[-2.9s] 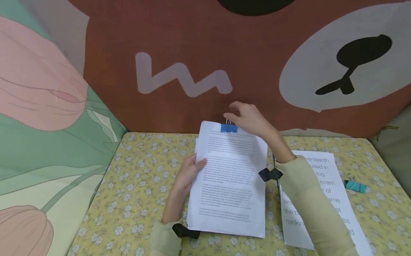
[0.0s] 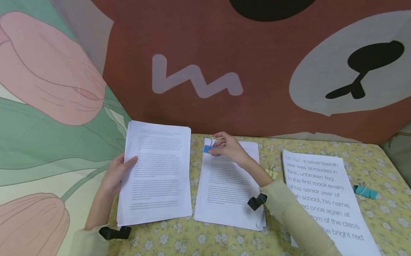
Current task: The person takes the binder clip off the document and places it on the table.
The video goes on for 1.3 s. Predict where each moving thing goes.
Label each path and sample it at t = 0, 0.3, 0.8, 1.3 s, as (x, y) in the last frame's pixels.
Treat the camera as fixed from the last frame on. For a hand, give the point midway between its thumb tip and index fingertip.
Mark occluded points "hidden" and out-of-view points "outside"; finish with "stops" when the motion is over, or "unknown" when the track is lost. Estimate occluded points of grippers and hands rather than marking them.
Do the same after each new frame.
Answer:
blue binder clip: (209, 148) (198, 161) (190, 169) (188, 173)
right hand: (212, 144) (201, 156) (192, 166) (190, 172)

